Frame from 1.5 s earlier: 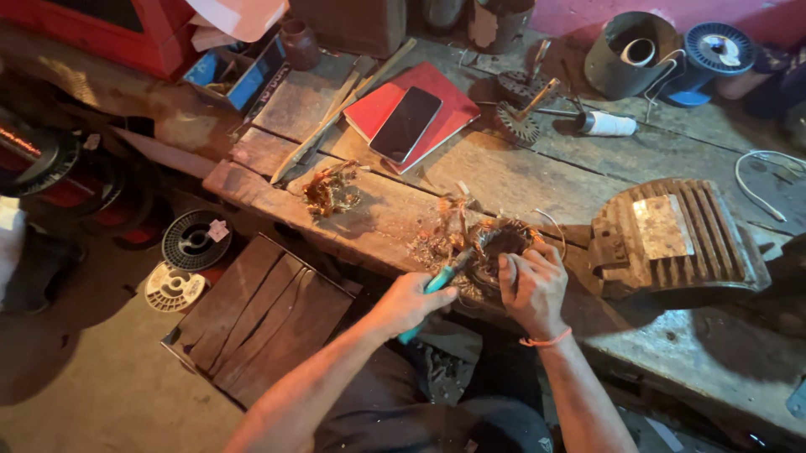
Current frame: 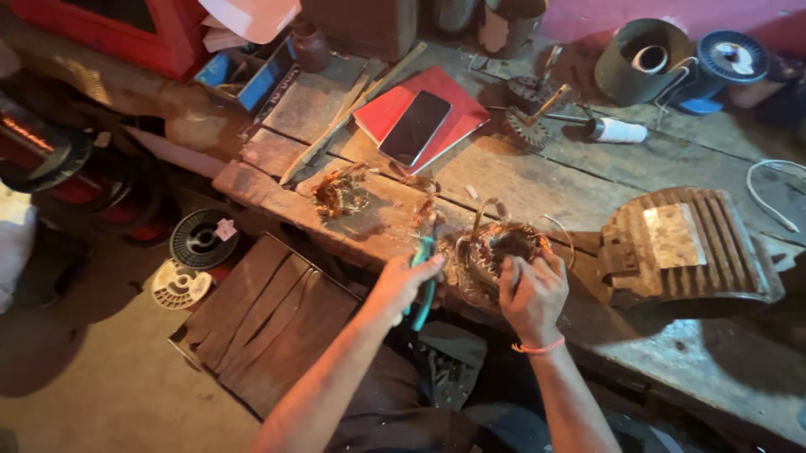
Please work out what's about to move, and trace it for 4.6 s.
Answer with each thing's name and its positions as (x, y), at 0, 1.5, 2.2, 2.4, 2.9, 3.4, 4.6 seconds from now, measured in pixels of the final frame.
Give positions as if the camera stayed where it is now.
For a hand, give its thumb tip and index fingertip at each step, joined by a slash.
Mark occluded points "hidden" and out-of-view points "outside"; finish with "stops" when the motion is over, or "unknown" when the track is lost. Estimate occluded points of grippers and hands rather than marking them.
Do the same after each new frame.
teal-handled wire cutters: (426, 258) (435, 281) (452, 296) (442, 283) (450, 300) (453, 295) (454, 285)
curved copper wire bundle: (422, 201) (404, 191) stops
left hand: (437, 259)/(437, 268) (428, 315)/(429, 290) (465, 318)/(451, 312) (437, 310)/(438, 284) (465, 328)/(454, 318) (470, 314)/(458, 318) (447, 311)/(442, 296)
right hand: (510, 259)/(509, 266) (503, 266)/(504, 274) (514, 264)/(508, 257) (513, 265)/(513, 245) (510, 265)/(510, 241) (508, 269)/(509, 243) (510, 272)/(512, 252)

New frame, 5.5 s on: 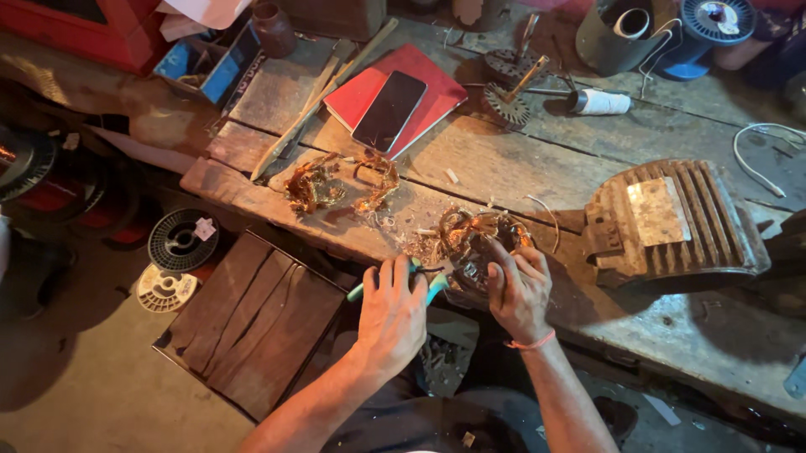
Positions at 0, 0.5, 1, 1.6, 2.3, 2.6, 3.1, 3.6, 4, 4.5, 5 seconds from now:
teal-handled wire cutters: (426, 279) (439, 284) (426, 308) (431, 276) (427, 282) (433, 290) (437, 295) (444, 295) (422, 288) (427, 279) (436, 293)
left hand: (420, 307)/(418, 282) (449, 302)/(441, 302) (430, 334)/(427, 316) (426, 300)/(424, 280) (431, 315)/(425, 291) (443, 305)/(436, 289) (446, 304)/(447, 311) (461, 310)/(452, 310) (430, 313)/(419, 295) (419, 312)/(419, 290) (444, 312)/(437, 302)
right hand: (492, 261)/(494, 239) (492, 263)/(491, 240) (487, 266)/(489, 249) (485, 264)/(487, 242) (491, 267)/(495, 240) (497, 262)/(496, 240) (501, 264)/(498, 240) (501, 261)/(506, 238) (476, 266)/(491, 247) (463, 230)/(484, 237) (469, 276)/(484, 258)

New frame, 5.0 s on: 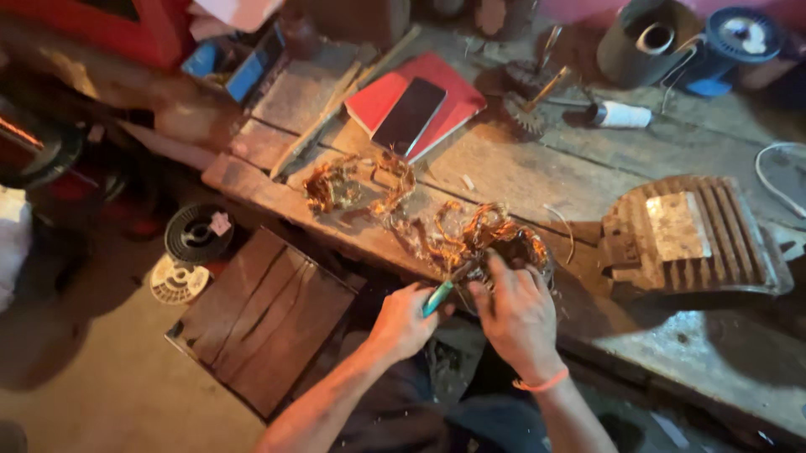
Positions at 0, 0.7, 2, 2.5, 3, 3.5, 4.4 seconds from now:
teal-handled wire cutters: (441, 292) (437, 280) (444, 292) (440, 289) (374, 246) (345, 298) (404, 318)
curved copper wire bundle: (397, 182) (397, 182) (397, 182) (397, 182) (397, 182) (381, 177) (348, 175)
looped copper wire strands: (445, 226) (445, 226) (445, 226) (430, 233) (383, 212) (373, 202) (337, 206)
left hand: (449, 311)/(442, 301) (431, 307)/(426, 286) (463, 306)/(460, 314) (455, 307)/(442, 305) (384, 267)/(385, 264) (351, 310)/(368, 314) (403, 346)/(411, 316)
right hand: (476, 276)/(491, 258) (470, 298)/(486, 259) (479, 290)/(488, 258) (479, 274)/(483, 254) (408, 229)/(415, 212) (371, 225)/(379, 192) (472, 295)/(490, 278)

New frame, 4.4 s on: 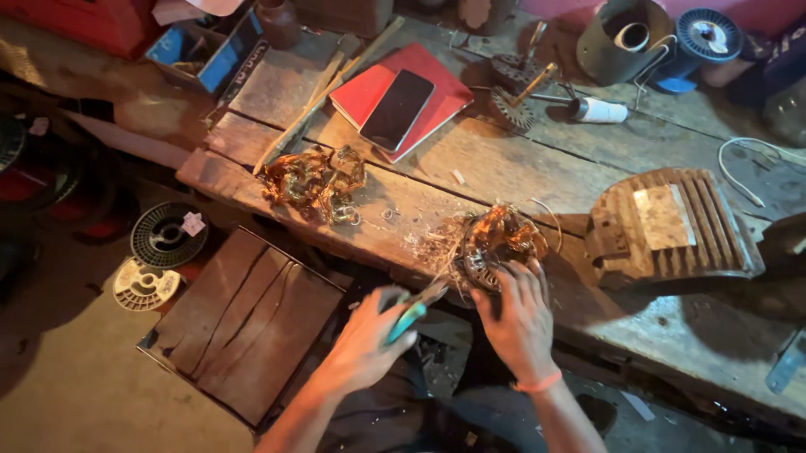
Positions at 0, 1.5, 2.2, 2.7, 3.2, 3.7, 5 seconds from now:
teal-handled wire cutters: (411, 313) (445, 269) (452, 244) (445, 275) (450, 287) (441, 281) (447, 289)
motor stator with copper windings: (499, 253) (516, 247) (514, 253) stops
left hand: (410, 342)/(417, 312) (432, 303)/(437, 280) (461, 253)/(461, 269) (433, 306)/(433, 288) (455, 304)/(439, 297) (437, 310)/(431, 289) (462, 308)/(443, 313)
right hand: (479, 288)/(495, 271) (537, 250)/(527, 262) (540, 262)/(533, 271) (537, 262)/(532, 271) (541, 264)/(525, 276) (531, 265)/(523, 273) (530, 265)/(524, 275)

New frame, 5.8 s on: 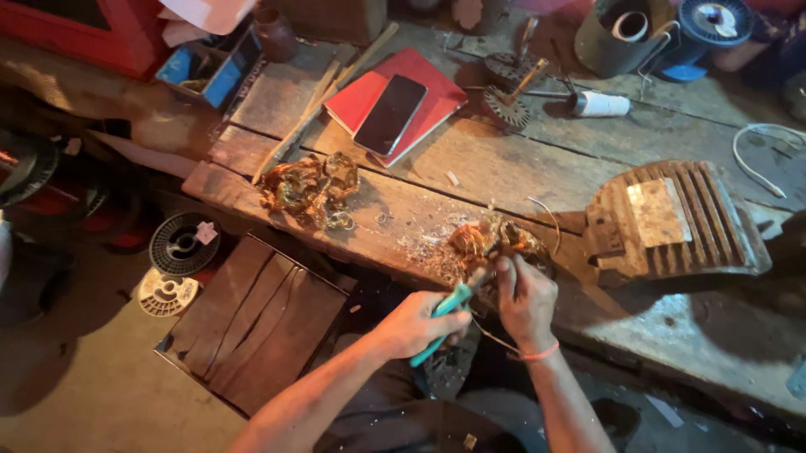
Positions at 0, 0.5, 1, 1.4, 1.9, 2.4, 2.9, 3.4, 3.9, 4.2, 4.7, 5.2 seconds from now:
teal-handled wire cutters: (452, 302) (450, 279) (415, 299) (421, 255) (433, 260) (437, 277) (434, 279) (430, 277) (438, 291) (440, 292) (442, 296) (404, 318)
motor stator with copper windings: (504, 260) (498, 247) (490, 244) (487, 239) (486, 241) (484, 243) (479, 245) (478, 247) (480, 247) (482, 246) (478, 249) (467, 250)
left hand: (466, 318)/(460, 325) (468, 296)/(460, 302) (422, 323)/(405, 320) (411, 286)/(408, 261) (428, 280)/(422, 267) (448, 300)/(438, 302) (437, 302)/(420, 292) (423, 304)/(419, 279) (452, 307)/(449, 315) (445, 308)/(432, 298) (453, 318)/(437, 312) (414, 341)/(393, 338)
right hand: (501, 261)/(500, 260) (487, 257)/(501, 223) (467, 243)/(488, 229) (481, 222)/(494, 227) (478, 228)/(496, 236) (477, 236)/(491, 238) (476, 239)/(492, 243) (476, 242)/(492, 245) (483, 240)/(489, 242) (492, 252)/(490, 233) (461, 268)/(482, 233) (427, 272)/(459, 224)

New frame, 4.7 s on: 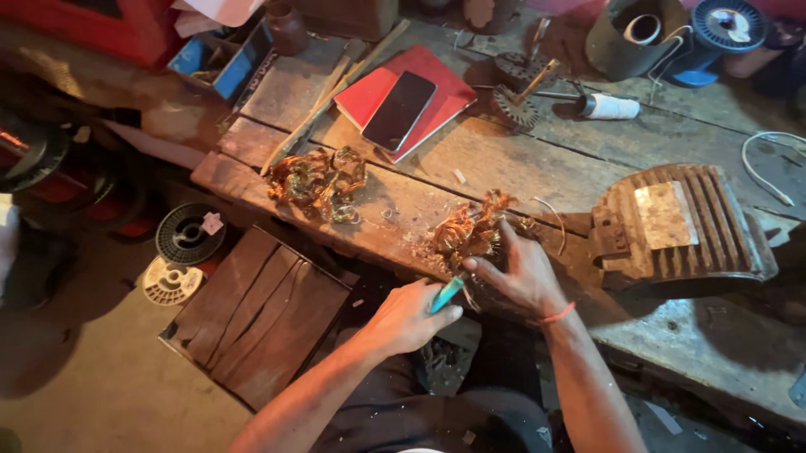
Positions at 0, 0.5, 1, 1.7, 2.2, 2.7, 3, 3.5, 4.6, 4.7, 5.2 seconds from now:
teal-handled wire cutters: (447, 292) (409, 313) (404, 294) (419, 260) (423, 275) (437, 290) (425, 277) (436, 282) (435, 277) (441, 274) (413, 259)
left hand: (458, 314)/(442, 308) (418, 336)/(397, 332) (412, 314)/(399, 297) (411, 289)/(413, 269) (431, 289)/(419, 278) (445, 299)/(450, 307) (426, 305)/(421, 282) (451, 297)/(444, 303) (434, 295)/(427, 281) (438, 294)/(435, 281) (408, 286)/(409, 259)
right hand: (468, 265)/(489, 230) (433, 268)/(467, 221) (437, 239)/(465, 219) (453, 237)/(482, 213) (434, 233)/(464, 210) (467, 228)/(477, 205) (469, 224)/(471, 210) (478, 219)/(480, 205) (462, 245)/(468, 221) (460, 242)/(469, 218) (474, 223)/(474, 207)

